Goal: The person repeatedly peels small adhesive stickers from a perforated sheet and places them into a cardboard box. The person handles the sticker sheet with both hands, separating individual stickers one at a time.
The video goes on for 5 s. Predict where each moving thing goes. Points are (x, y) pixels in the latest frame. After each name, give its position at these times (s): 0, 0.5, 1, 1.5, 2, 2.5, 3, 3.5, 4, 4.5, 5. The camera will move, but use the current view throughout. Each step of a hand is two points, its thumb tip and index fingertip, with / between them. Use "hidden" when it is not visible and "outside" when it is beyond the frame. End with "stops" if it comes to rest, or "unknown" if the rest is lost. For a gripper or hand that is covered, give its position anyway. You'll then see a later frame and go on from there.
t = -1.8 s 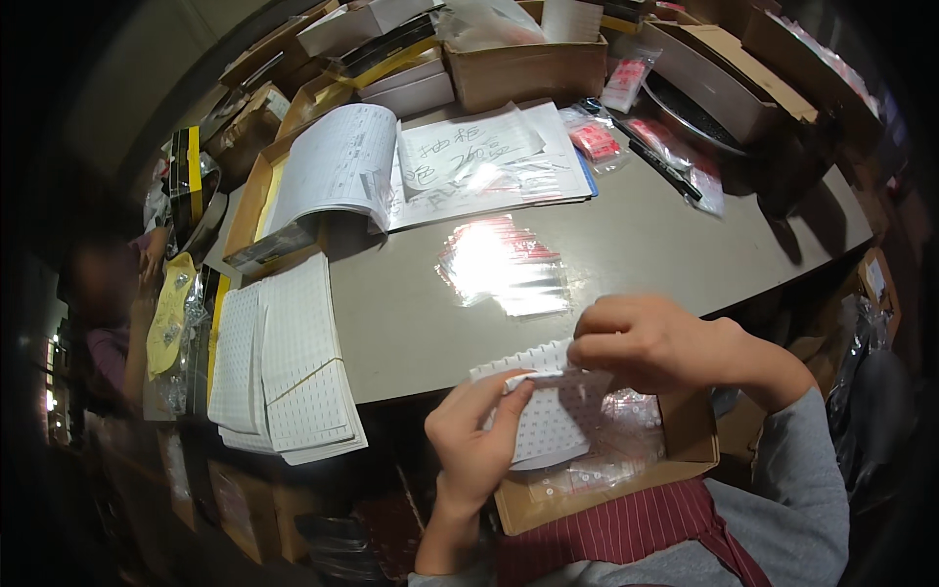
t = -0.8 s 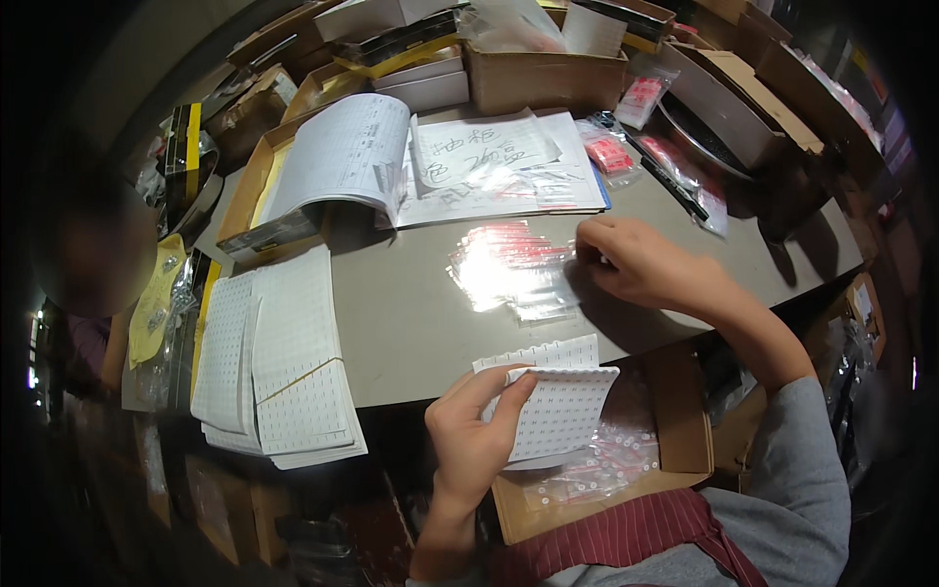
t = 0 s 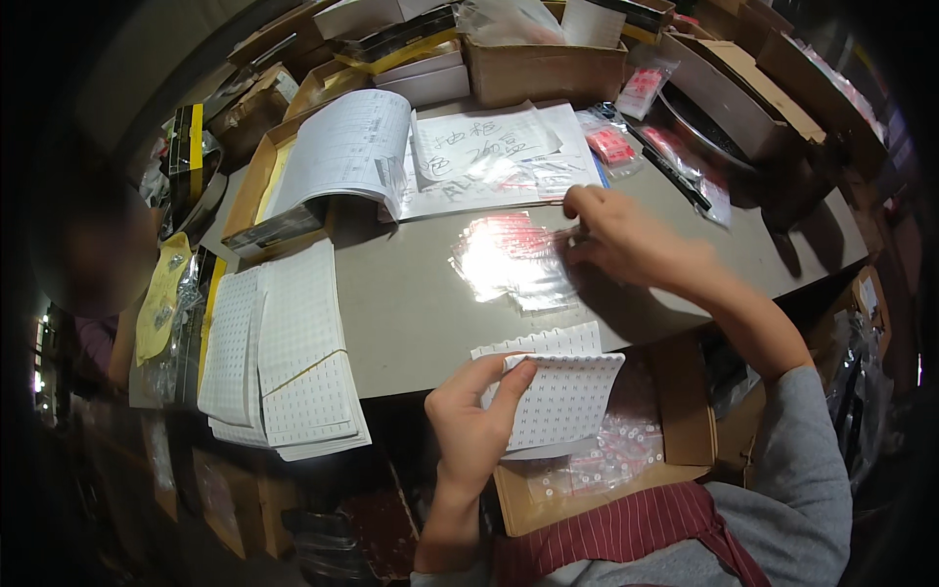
white sticker sheet: (558, 395) (549, 397) (554, 393) (555, 393) (551, 392) (552, 391) (553, 390) (540, 428) (573, 423) (569, 411) (561, 395)
small clear zip bag: (565, 247) (656, 262) (651, 253) hidden hidden hidden hidden hidden hidden hidden hidden
left hand: (526, 368)/(519, 359) (517, 364)/(507, 363) (512, 363)/(508, 361) (514, 363)/(509, 362) (514, 364)/(508, 365) (511, 363)/(507, 363) (512, 359)/(506, 363) (480, 401)/(479, 392) (536, 402)/(531, 393) (535, 385)/(528, 378) (520, 364)/(511, 372)
right hand: (575, 248)/(579, 226) (605, 368)/(588, 345) (666, 268)/(662, 259) (626, 264)/(626, 246) (624, 309)/(623, 285) (608, 309)/(611, 292) (593, 257)/(592, 226) (656, 344)/(627, 318) (628, 383)/(606, 352) (614, 376)/(602, 352) (589, 299)/(577, 281)

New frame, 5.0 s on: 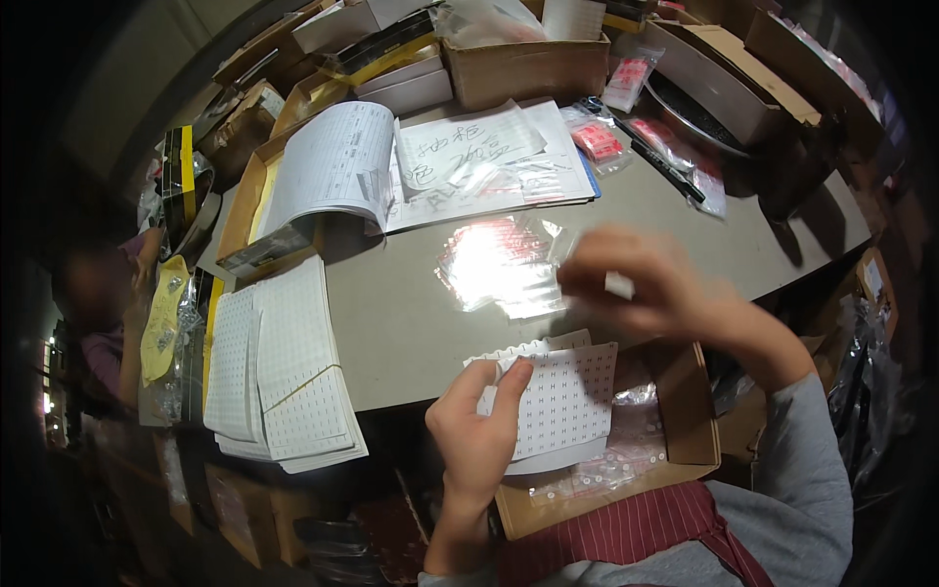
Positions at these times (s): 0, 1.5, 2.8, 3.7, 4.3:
white sticker sheet: (558, 401) (568, 394) (580, 413) (580, 415) (583, 408)
left hand: (514, 370)/(506, 379) (527, 373)/(520, 369) (549, 391)/(541, 378) (551, 388)/(543, 377) (542, 384)/(538, 374)
right hand: (582, 302)/(568, 285) (619, 317)/(597, 283) (583, 367)/(568, 346) (585, 373)/(570, 349) (674, 298)/(670, 287)

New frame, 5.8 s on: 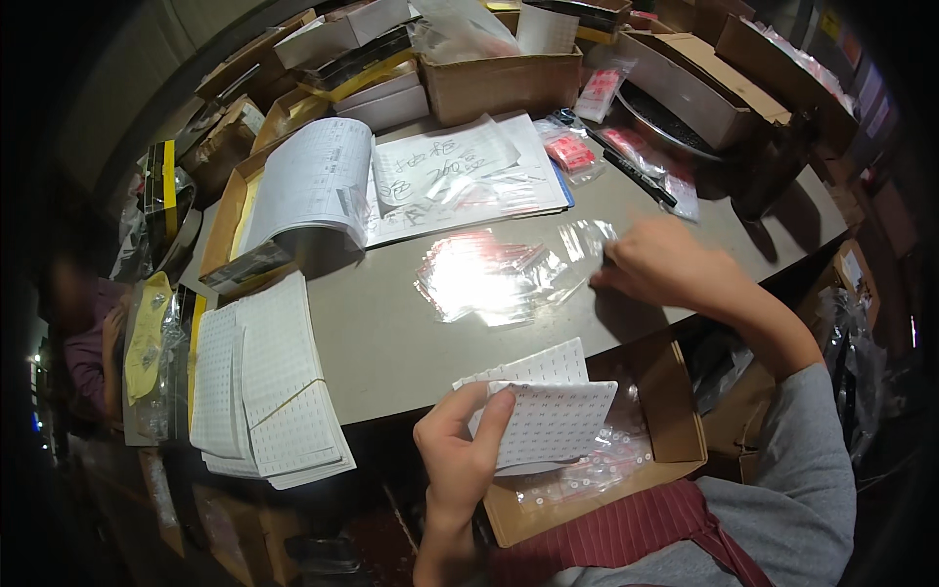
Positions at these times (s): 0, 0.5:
right hand: (601, 278)/(615, 260) (612, 253)/(580, 239)

